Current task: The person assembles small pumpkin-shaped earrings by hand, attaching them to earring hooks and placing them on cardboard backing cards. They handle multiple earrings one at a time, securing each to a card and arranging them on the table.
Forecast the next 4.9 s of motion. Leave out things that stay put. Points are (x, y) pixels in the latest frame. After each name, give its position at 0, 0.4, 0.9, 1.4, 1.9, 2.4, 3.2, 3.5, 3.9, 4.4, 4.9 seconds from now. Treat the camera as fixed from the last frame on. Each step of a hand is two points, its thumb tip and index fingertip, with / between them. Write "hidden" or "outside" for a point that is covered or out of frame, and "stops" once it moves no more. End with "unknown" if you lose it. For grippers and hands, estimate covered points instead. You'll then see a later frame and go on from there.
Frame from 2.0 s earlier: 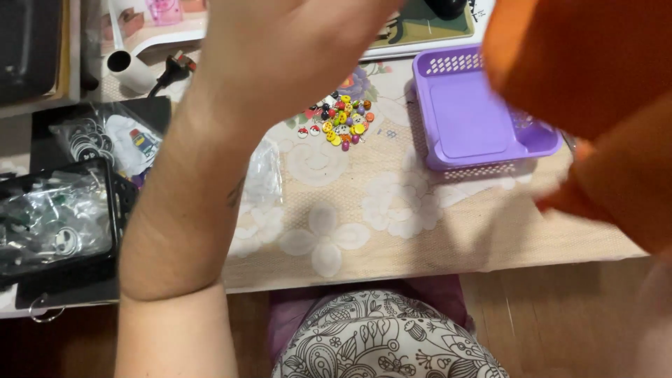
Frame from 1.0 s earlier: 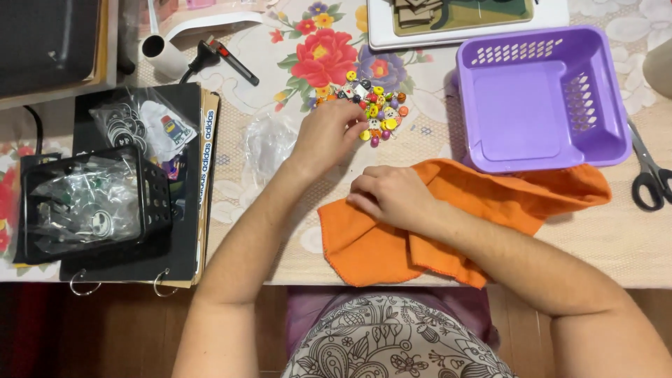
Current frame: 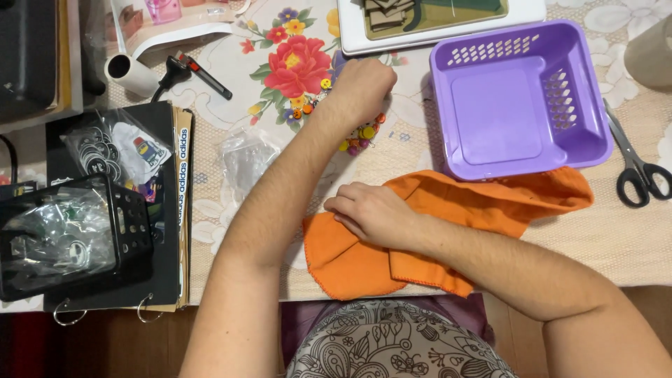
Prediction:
orange cloth: (452, 220) (456, 219) (451, 220) (438, 217) (437, 214) (437, 215) (436, 213) (437, 214) (440, 214) stops
orange pumpkin earring: (369, 124) (361, 145) (349, 176) hidden hidden hidden hidden hidden hidden (339, 172) hidden
left hand: (369, 90)/(373, 99) (368, 62)/(370, 62) (347, 175)/(349, 165) (348, 179)/(348, 180) (345, 176)/(344, 175) (340, 179)/(346, 171) (340, 170)/(343, 170) (342, 172)/(345, 170) (342, 168)/(346, 163) (336, 165)/(341, 162) (340, 174)/(346, 169)
right hand: (336, 216)/(330, 208) (352, 216)/(341, 212) (384, 182)/(399, 188) (353, 181)/(352, 170) (353, 175)/(352, 169) (352, 176)/(353, 172) (349, 171)/(350, 162) (348, 169)/(350, 165) (351, 163)/(351, 166) (351, 169)/(356, 170) (350, 172)/(353, 171)

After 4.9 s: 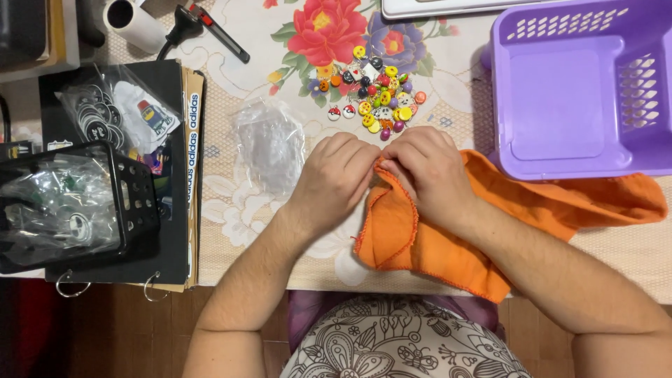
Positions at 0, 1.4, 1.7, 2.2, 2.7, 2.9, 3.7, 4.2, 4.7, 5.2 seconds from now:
right hand: (384, 158)/(387, 157) (394, 152)/(392, 148) (383, 159)/(389, 158) (384, 163)/(394, 165) (403, 151)/(405, 147) (382, 158)/(383, 153) stops

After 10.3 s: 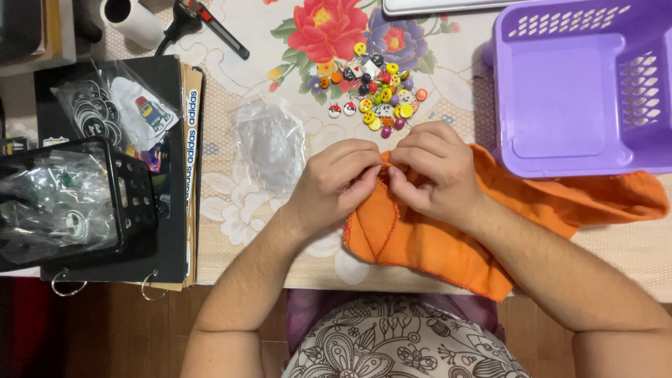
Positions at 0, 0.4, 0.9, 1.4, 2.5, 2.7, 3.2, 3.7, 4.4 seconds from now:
orange pumpkin earring: (383, 174) (383, 171) (383, 171) (384, 171) (379, 153) (382, 151) (385, 151) (381, 149) (389, 156)
left hand: (378, 166)/(386, 161) (380, 164)/(387, 159) (378, 164)/(383, 158) (382, 166)/(387, 159) (366, 159)/(366, 160) (370, 161)/(368, 157) (379, 168)/(375, 162) (381, 167)/(377, 161) (406, 183)/(400, 174)
right hand: (391, 164)/(392, 165) (389, 163)/(389, 162) (390, 159)/(392, 159) (389, 160)/(390, 161) (389, 207)/(373, 205) (395, 189)/(385, 190) (402, 165)/(400, 180) (394, 175)/(390, 170) (414, 162)/(415, 162)

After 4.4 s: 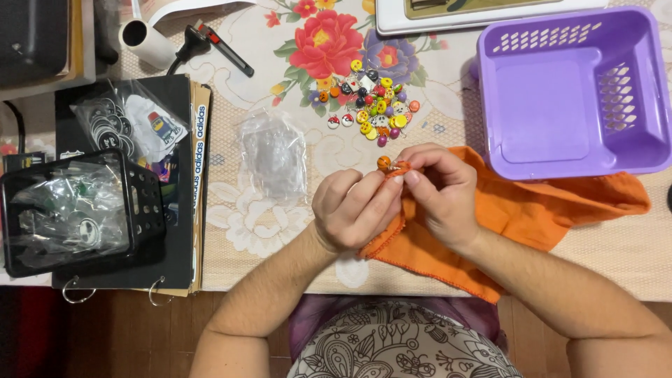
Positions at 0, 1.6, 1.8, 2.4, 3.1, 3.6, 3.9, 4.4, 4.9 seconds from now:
orange pumpkin earring: (384, 164) (395, 162) (393, 162) (408, 154) (395, 167) (394, 167) (393, 165) (392, 162) (384, 160)
brown cardboard backing card: hidden hidden (409, 37) (389, 158) (399, 155) (400, 154) (400, 154) (392, 152) (391, 148)
right hand: (408, 169)/(409, 170) (410, 161)/(410, 158) (412, 162)/(412, 158) (431, 152)/(433, 149) (405, 162)/(415, 160) (405, 163)/(414, 164) (405, 162)/(412, 163) (404, 166)/(413, 165) (382, 217)/(391, 215)

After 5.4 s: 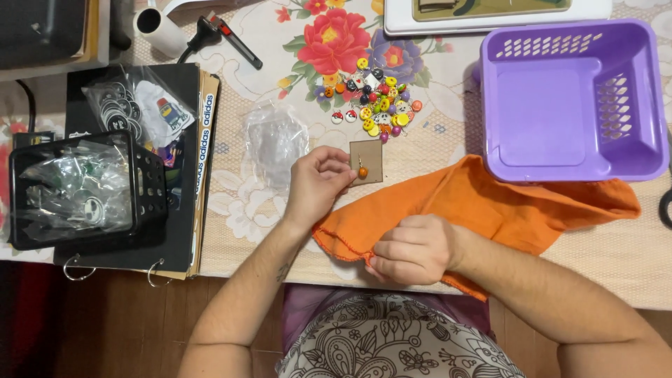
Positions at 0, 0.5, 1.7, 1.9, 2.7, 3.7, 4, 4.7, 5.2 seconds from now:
orange pumpkin earring: (362, 171) (369, 166) (373, 163) stops
orange pumpkin earring: hidden hidden hidden hidden hidden hidden hidden (391, 94) (395, 130)
left hand: (355, 177)/(348, 160) (356, 176)/(348, 156) (385, 85)/(386, 91) (382, 86)/(385, 97) (370, 98)/(371, 109) (380, 66)/(394, 66) (385, 72)/(386, 69) (382, 96)/(390, 92) (393, 125)/(397, 114)
right hand: (368, 263)/(374, 262) (368, 263)/(373, 261) (367, 257)/(376, 254) (367, 255)/(379, 254) (365, 254)/(376, 252) (365, 249)/(374, 245) (366, 230)/(375, 226) (403, 157)/(397, 154) (402, 137)/(403, 126)

